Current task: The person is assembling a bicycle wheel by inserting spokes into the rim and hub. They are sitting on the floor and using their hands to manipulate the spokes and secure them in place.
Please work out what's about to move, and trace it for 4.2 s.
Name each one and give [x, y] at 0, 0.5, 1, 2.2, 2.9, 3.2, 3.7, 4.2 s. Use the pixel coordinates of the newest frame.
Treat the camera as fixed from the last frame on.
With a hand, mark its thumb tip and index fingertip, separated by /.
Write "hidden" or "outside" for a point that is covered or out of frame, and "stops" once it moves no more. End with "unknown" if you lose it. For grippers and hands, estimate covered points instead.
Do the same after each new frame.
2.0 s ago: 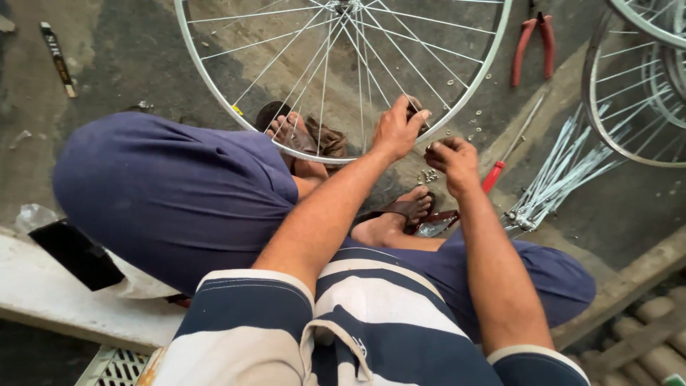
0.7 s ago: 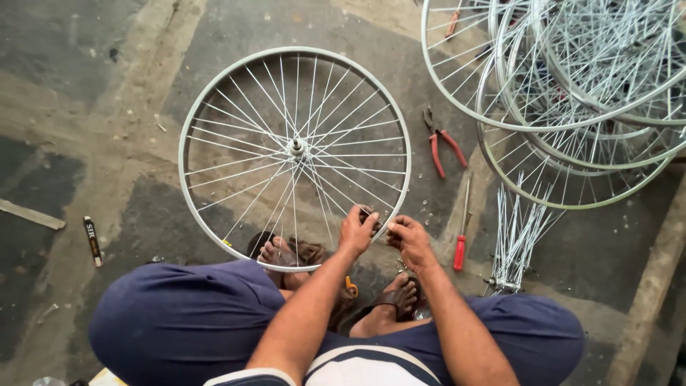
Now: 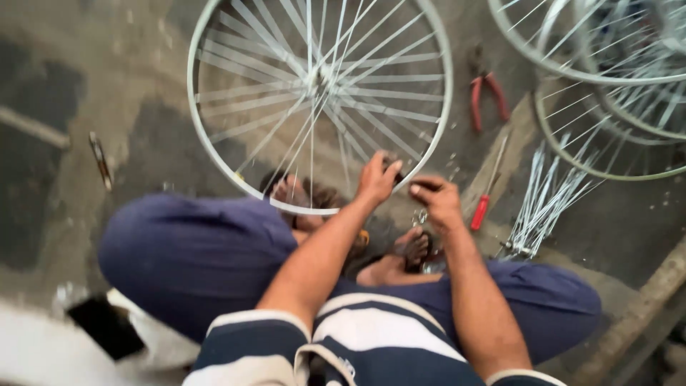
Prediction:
left hand: [399, 164]/[392, 159] [401, 158]/[393, 155] [402, 158]/[395, 156] [406, 171]/[410, 160] [405, 172]/[409, 162] [406, 170]/[408, 162] [403, 172]/[407, 164] [404, 178]/[406, 170]

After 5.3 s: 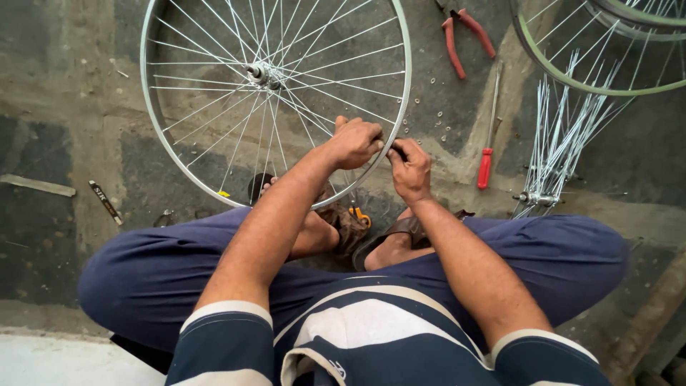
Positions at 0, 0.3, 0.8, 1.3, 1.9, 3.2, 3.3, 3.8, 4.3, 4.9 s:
silver spoked bicycle wheel: [272, 77] [274, 78] [263, 67] [244, 80] [259, 85] [280, 84] [281, 85] [290, 88] [293, 66] [290, 59]
left hand: [381, 145]/[377, 143] [385, 140]/[380, 139] [355, 170]/[353, 164] [352, 154]/[349, 145] [361, 155]/[362, 151] [368, 161]/[373, 154] [372, 157]/[376, 150] [380, 168]/[389, 160] [368, 144]/[358, 136] [378, 132]/[375, 134]
right hand: [390, 151]/[390, 143] [392, 151]/[392, 142] [454, 131]/[458, 125] [412, 128]/[411, 122] [388, 170]/[394, 167] [390, 161]/[391, 154] [388, 161]/[383, 155] [390, 171]/[391, 165] [408, 146]/[411, 141] [395, 157]/[398, 149]

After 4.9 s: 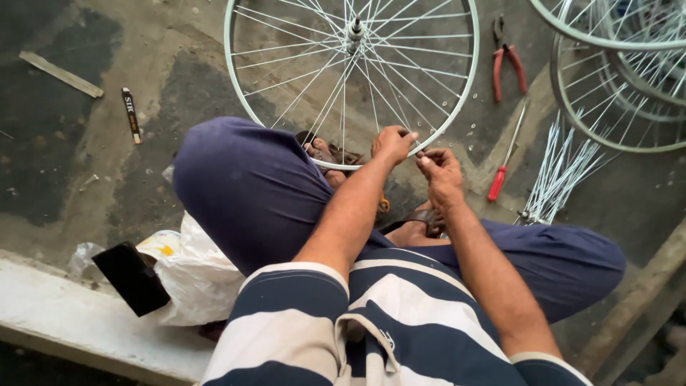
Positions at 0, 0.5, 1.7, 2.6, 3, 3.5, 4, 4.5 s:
left hand: [414, 133]/[407, 135] [406, 137]/[397, 126] [412, 137]/[402, 127] [416, 135]/[401, 118] [418, 136]/[405, 118] [419, 137]/[407, 121] [418, 135]/[403, 121] [416, 134]/[400, 120]
right hand: [424, 159]/[427, 153] [423, 163]/[426, 156] [421, 152]/[430, 152] [418, 150]/[418, 143] [420, 148]/[421, 143] [420, 151]/[422, 144] [415, 152]/[419, 145] [419, 145]/[422, 138]

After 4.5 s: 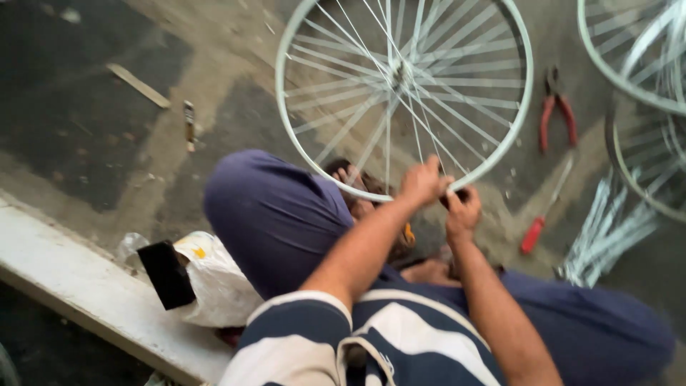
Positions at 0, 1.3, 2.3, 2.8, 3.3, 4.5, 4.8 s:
silver spoked bicycle wheel: [402, 77] [402, 88] [384, 85] [386, 87] [382, 87] stops
left hand: [449, 180]/[436, 164] [419, 182]/[407, 173] [433, 181]/[423, 174] stops
right hand: [451, 190]/[455, 184] [434, 190]/[467, 175] [471, 196]/[472, 190] [473, 196]/[471, 192] [463, 193]/[465, 191] [471, 190]/[471, 185] [497, 174]/[499, 167]

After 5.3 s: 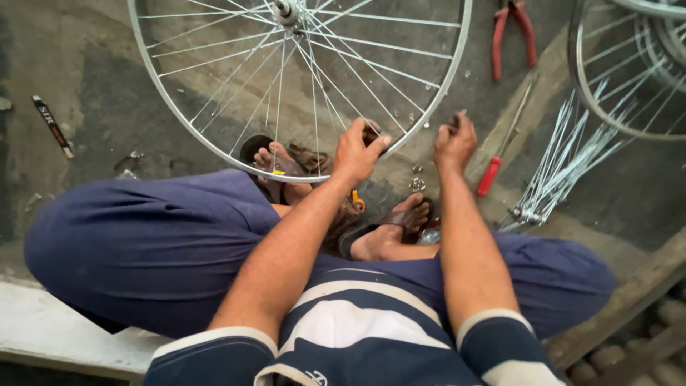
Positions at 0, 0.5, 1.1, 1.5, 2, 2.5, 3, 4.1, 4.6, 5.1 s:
silver spoked bicycle wheel: [295, 24] [298, 19] [299, 16] [300, 15] [293, 18] [293, 19] [297, 35] [303, 34] stops
right hand: [444, 124]/[456, 110] [454, 125]/[462, 118] [462, 111]/[467, 110] [465, 112]/[469, 108] [450, 109]/[455, 101] [456, 122]/[460, 113] [431, 159]/[428, 154] [424, 148]/[424, 137] [405, 145]/[420, 141] [403, 145]/[420, 145]

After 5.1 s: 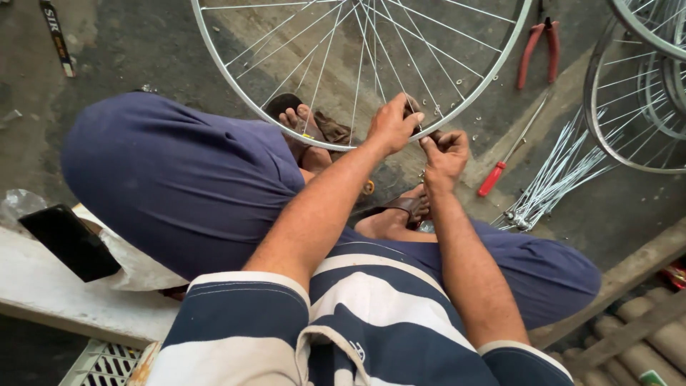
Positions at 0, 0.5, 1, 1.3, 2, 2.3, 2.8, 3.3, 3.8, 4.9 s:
silver spoked bicycle wheel: [359, 9] outside outside outside outside outside outside outside outside [405, 5]
left hand: [420, 115]/[413, 109] [412, 124]/[409, 112] [413, 135]/[421, 121] [416, 132]/[421, 121] [418, 129]/[423, 121] [420, 131]/[425, 121] [420, 127]/[425, 117] [426, 124]/[433, 112] [438, 116]/[447, 107] [448, 99]/[446, 89]
right hand: [425, 138]/[442, 141] [416, 141]/[418, 134] [407, 147]/[409, 138] [410, 143]/[413, 136] [414, 142]/[417, 134] [414, 142]/[421, 134] [420, 139]/[424, 131] [422, 138]/[428, 127] [414, 165]/[422, 160] [416, 153]/[420, 150]

